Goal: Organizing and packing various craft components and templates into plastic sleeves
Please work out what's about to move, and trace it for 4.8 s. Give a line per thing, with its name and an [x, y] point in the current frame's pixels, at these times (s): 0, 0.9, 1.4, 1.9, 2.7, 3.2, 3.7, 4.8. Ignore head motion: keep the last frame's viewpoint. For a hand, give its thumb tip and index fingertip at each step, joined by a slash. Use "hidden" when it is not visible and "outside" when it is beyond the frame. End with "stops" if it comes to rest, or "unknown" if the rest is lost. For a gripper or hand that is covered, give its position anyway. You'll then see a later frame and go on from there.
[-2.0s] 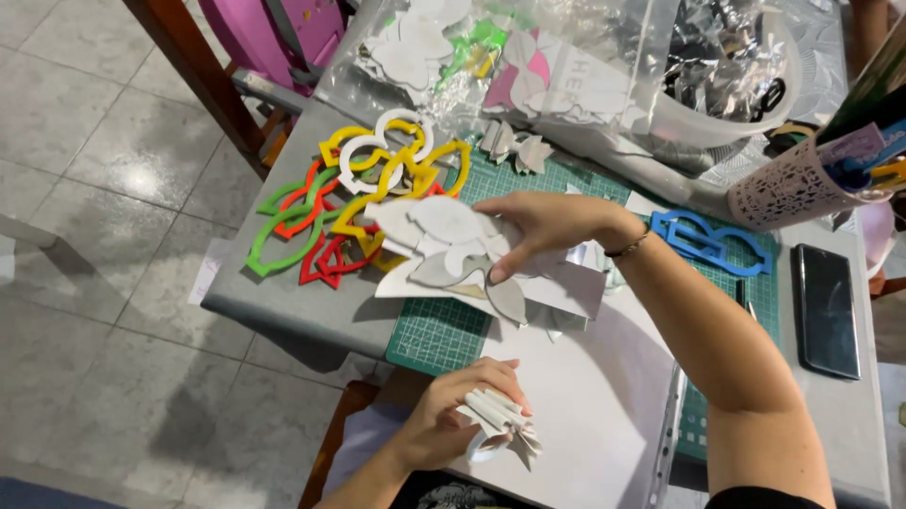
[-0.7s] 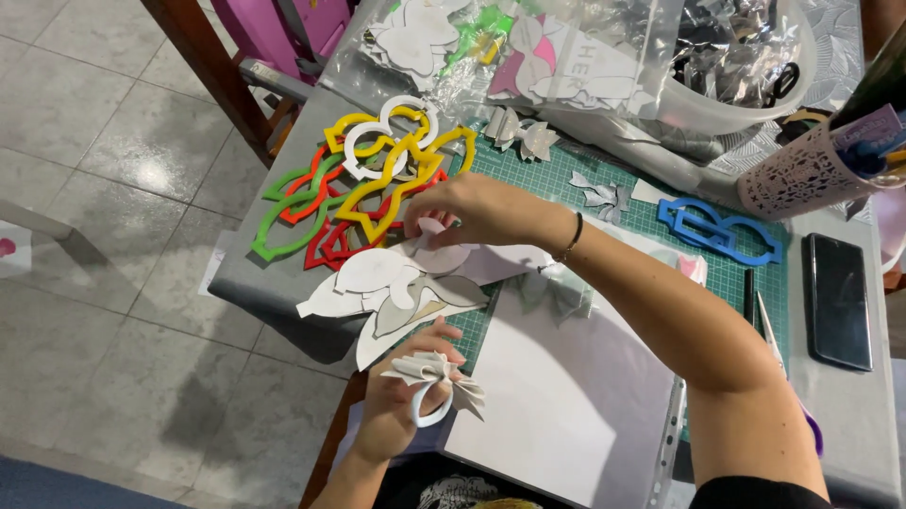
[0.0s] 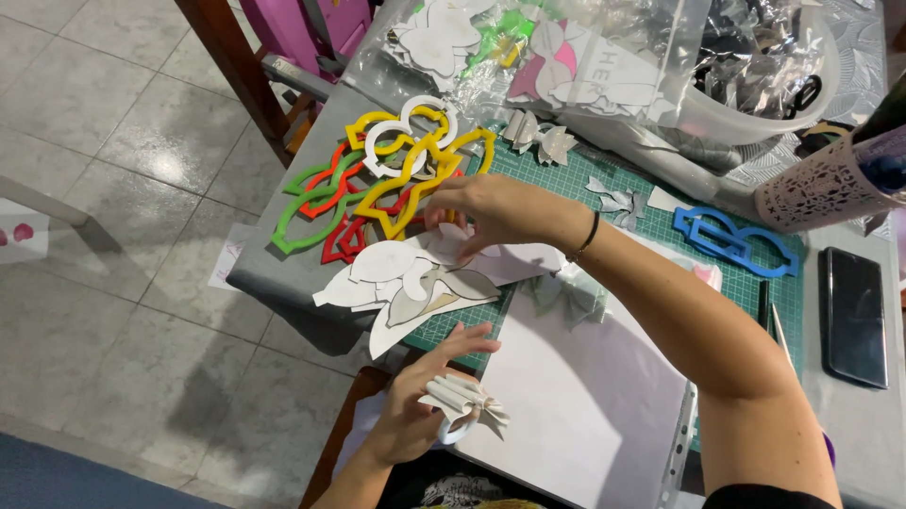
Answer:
white two-leaf bow template: [418, 254] [423, 250] [426, 181] [418, 164] stops
small white curved template: [416, 281] [416, 281] [416, 281] [416, 281] [424, 290] [407, 180] stops
grey four-petal template: [440, 287] [440, 287] [440, 287] [440, 287] [440, 287] [440, 287] [436, 276] [744, 193]
left hand: [471, 403]/[487, 402] [455, 402]/[483, 407] [456, 399]/[480, 404] [447, 397]/[477, 399] [479, 401]/[483, 395] [472, 401]/[489, 401] [447, 400]/[483, 407] [483, 385]/[496, 394]
right hand: [458, 266]/[434, 228] [455, 258]/[441, 227] [449, 200]/[446, 180] [414, 174]/[415, 139] [417, 286]/[425, 268] [431, 177]/[429, 152] [463, 286]/[454, 245] [770, 217]/[734, 184]

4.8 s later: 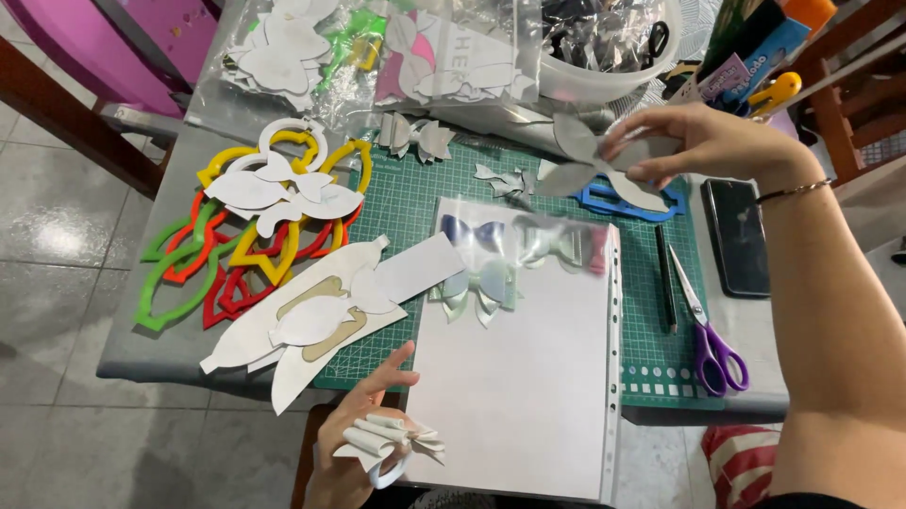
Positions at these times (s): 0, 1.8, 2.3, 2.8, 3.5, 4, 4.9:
white bow with hair tie: [391, 445] [374, 457] [363, 449] [355, 460] [351, 469] [356, 472] [337, 478]
grey four-petal template: [603, 165] [616, 197] stops
left hand: [396, 425]/[413, 430] [389, 444]/[404, 439] [381, 432]/[390, 428] [374, 442]/[381, 438] [378, 453]/[381, 450] [373, 459]/[386, 450] [351, 467]/[366, 454]

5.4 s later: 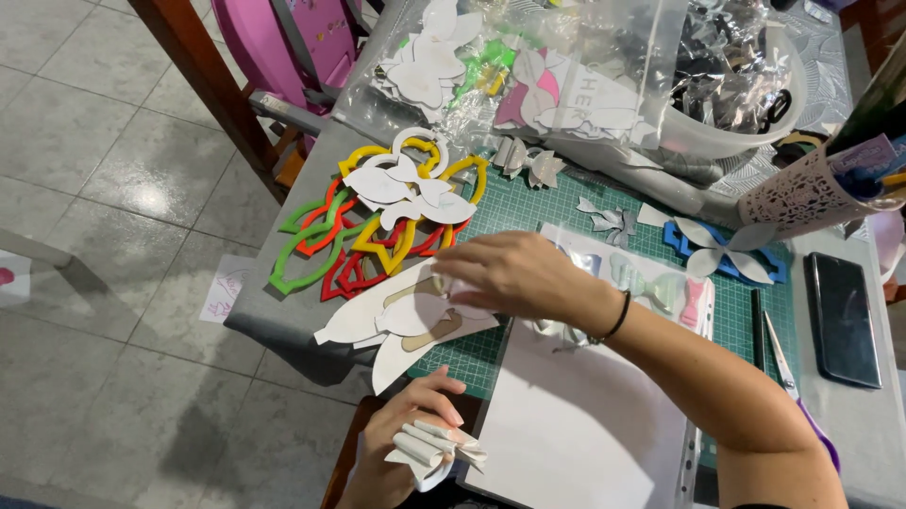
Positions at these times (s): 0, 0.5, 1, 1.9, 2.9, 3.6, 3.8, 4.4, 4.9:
white bow with hair tie: [436, 451] [442, 443] [435, 440] [443, 450] [456, 467] [465, 473] [474, 468] [454, 402] [469, 361]
clear bag of white and green templates: [439, 48] [439, 48] [450, 45] [537, 64] [554, 82] [592, 95] [697, 152] [644, 237] [598, 251]
left hand: [453, 440]/[462, 436] [462, 431]/[461, 427] [456, 427]/[455, 426] [457, 435]/[461, 435] [471, 454]/[480, 448] [474, 459]/[482, 451] [473, 463]/[488, 451] [461, 389]/[479, 391] [484, 366]/[482, 337]
right hand: [449, 302]/[435, 268] [473, 114]/[485, 89] [466, 68]/[483, 51] [544, 70]/[554, 40] [583, 95]/[634, 47] [608, 135]/[639, 109] [612, 127]/[627, 128] [555, 207]/[561, 189] [502, 224]/[521, 201]

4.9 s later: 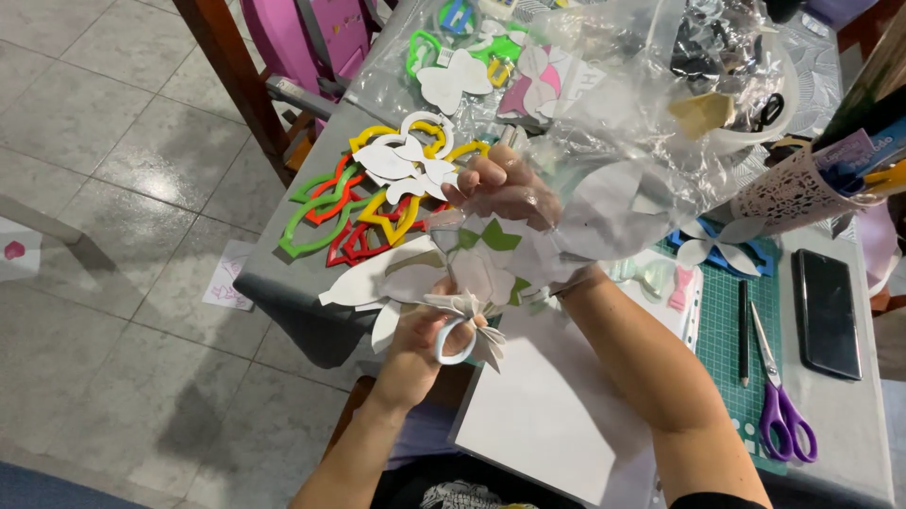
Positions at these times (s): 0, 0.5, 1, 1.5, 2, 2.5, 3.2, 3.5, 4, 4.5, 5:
white bow with hair tie: [464, 325] [485, 367] [497, 369] [560, 291] [553, 197] [549, 145] [529, 141] stops
clear bag of white and green templates: [587, 219] [744, 277] [763, 314] [815, 391] [829, 415] [798, 370] [583, 279] [548, 274] [554, 279] [550, 283] [547, 276]
left hand: [478, 334]/[477, 307] [486, 372]/[499, 374] [502, 375]/[511, 364] [531, 284]/[540, 264] [548, 83]/[547, 103] [518, 140]/[527, 131] [500, 307]/[461, 320] [474, 312]/[452, 318] [461, 315]/[428, 315] [454, 315]/[449, 313] [460, 310]/[426, 328]
right hand: [501, 199]/[519, 178] [715, 265]/[717, 232] [747, 311]/[743, 283] [776, 373]/[772, 349] [781, 367]/[784, 369] [765, 344]/[758, 321] [682, 208]/[631, 186] [647, 292]/[660, 254] [682, 287]/[682, 281] [694, 302]/[676, 303] [663, 296]/[711, 290]

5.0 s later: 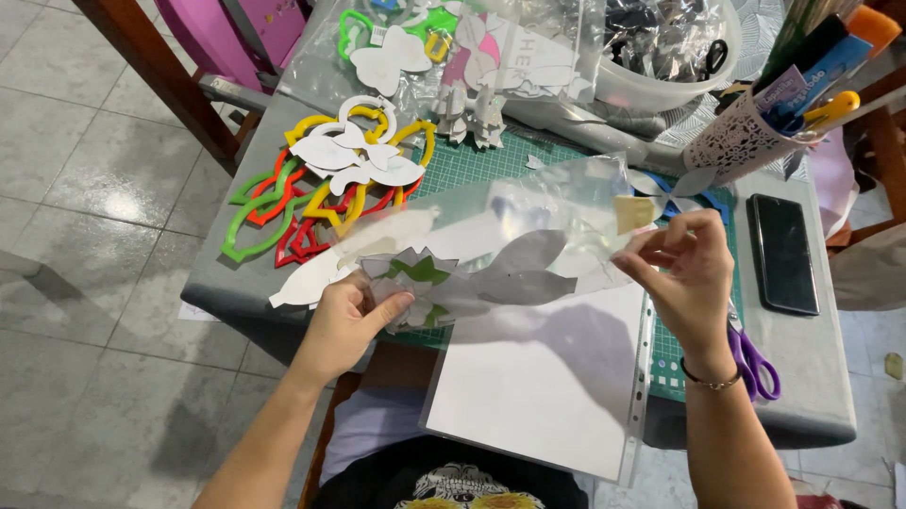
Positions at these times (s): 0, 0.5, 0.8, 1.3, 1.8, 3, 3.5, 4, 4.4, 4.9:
stack of cream and white bow templates: [340, 269] [340, 269] [340, 269] [340, 269] [340, 269] [340, 269] [361, 262] [351, 245] [370, 262] [362, 266]
white rectangular paper strip: [470, 239] [470, 239] [470, 239] [470, 239] [470, 239] [470, 239] [470, 239] [445, 244] [464, 241] [464, 241]
clear bag of white and green templates: [498, 250] [500, 253] [500, 257] [513, 274] [518, 272] [525, 291] [562, 299] [563, 294] [562, 297] [564, 303]
left hand: [416, 295]/[383, 317] [414, 300]/[371, 319] [423, 300]/[385, 313] [430, 303]/[408, 309] [434, 301]/[403, 313] [432, 309]/[434, 316] [412, 317]/[378, 258] [357, 272]/[358, 247] [405, 304]/[376, 259] [360, 260]/[343, 219]
right hand: [614, 257]/[660, 247] [644, 257]/[605, 244] [593, 275]/[593, 258] [556, 277]/[513, 264] [526, 266]/[494, 252] [543, 292]/[527, 272] [596, 309]/[572, 288] [604, 310]/[577, 280] [612, 297]/[583, 287] [696, 270]/[677, 260]

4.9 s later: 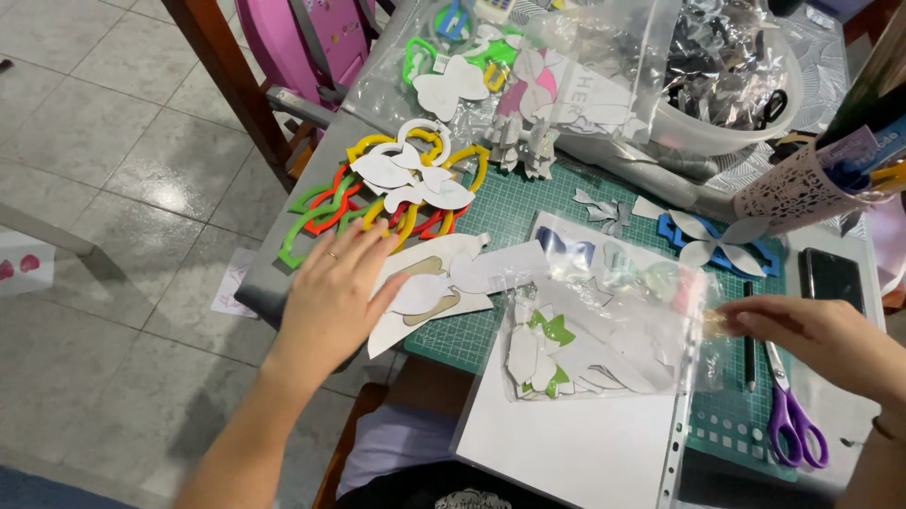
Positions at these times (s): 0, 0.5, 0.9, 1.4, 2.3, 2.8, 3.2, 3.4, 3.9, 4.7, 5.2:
white bow with hair tie: [522, 143] [522, 143] [522, 143] [522, 143] [548, 194] [547, 175] [597, 178] hidden hidden hidden hidden
frosted lettered zip bag of templates: [585, 86] [585, 86] [585, 86] [587, 68] [663, 39] [793, 41] [801, 68] [797, 99] [611, 237] [623, 322] [618, 323]
white butterfly-shaped template: [450, 86] [450, 86] [454, 85] [453, 67] [445, 229] stops
left hand: [409, 280]/[396, 239] [433, 117]/[411, 90] [451, 114]/[402, 60] [440, 76]/[425, 63] [549, 216]/[524, 163] [528, 185]/[528, 175] [587, 179]/[582, 159] [599, 252]/[597, 204] [511, 325]/[515, 292] [514, 381]/[526, 355] [506, 379]/[523, 363]
right hand: [745, 322]/[723, 309] [642, 181]/[627, 165] [634, 82]/[669, 62] [640, 49]/[645, 50] outside outside outside outside [744, 260]/[725, 264] [579, 362]/[565, 294] [558, 327]/[563, 283]

